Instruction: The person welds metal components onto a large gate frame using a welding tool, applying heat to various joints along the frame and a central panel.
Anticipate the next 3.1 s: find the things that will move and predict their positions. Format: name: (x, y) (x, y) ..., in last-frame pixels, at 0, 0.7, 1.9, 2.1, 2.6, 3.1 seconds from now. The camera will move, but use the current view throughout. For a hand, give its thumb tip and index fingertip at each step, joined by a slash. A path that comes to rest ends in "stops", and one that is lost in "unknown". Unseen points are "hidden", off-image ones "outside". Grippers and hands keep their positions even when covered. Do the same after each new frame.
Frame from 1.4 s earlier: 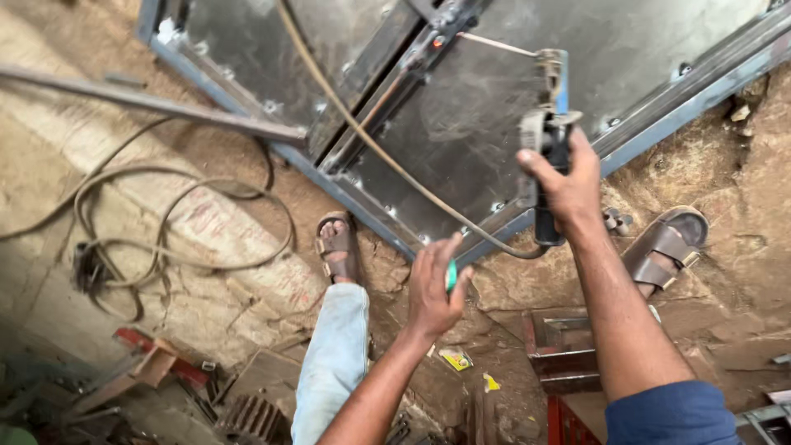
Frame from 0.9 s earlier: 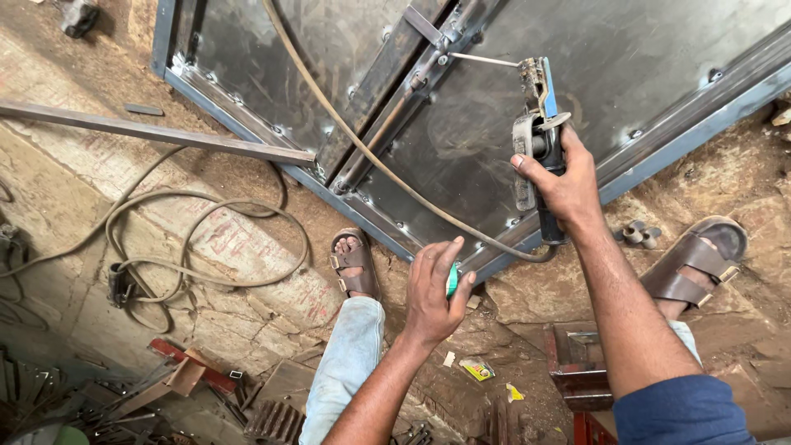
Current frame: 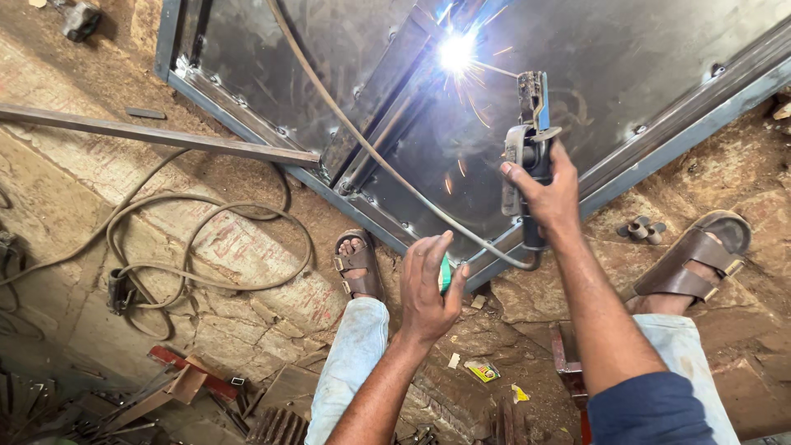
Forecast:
welding electrode holder with rod and cable: (531, 163) (492, 194) (528, 251) (569, 317) (591, 320) (610, 305)
small green object: (445, 273) (419, 281) (422, 280) (429, 282) (378, 134) hidden
left hand: (463, 269)/(447, 234) (441, 271)/(420, 241) (440, 267)/(431, 241) (444, 269)/(439, 250) (393, 121)/(386, 116) (410, 21)/(409, 8)
right hand: (505, 169)/(521, 142) (481, 177)/(485, 169) (527, 259)/(529, 233) (577, 333)/(566, 299) (618, 328)/(587, 302) (635, 316)/(600, 288)

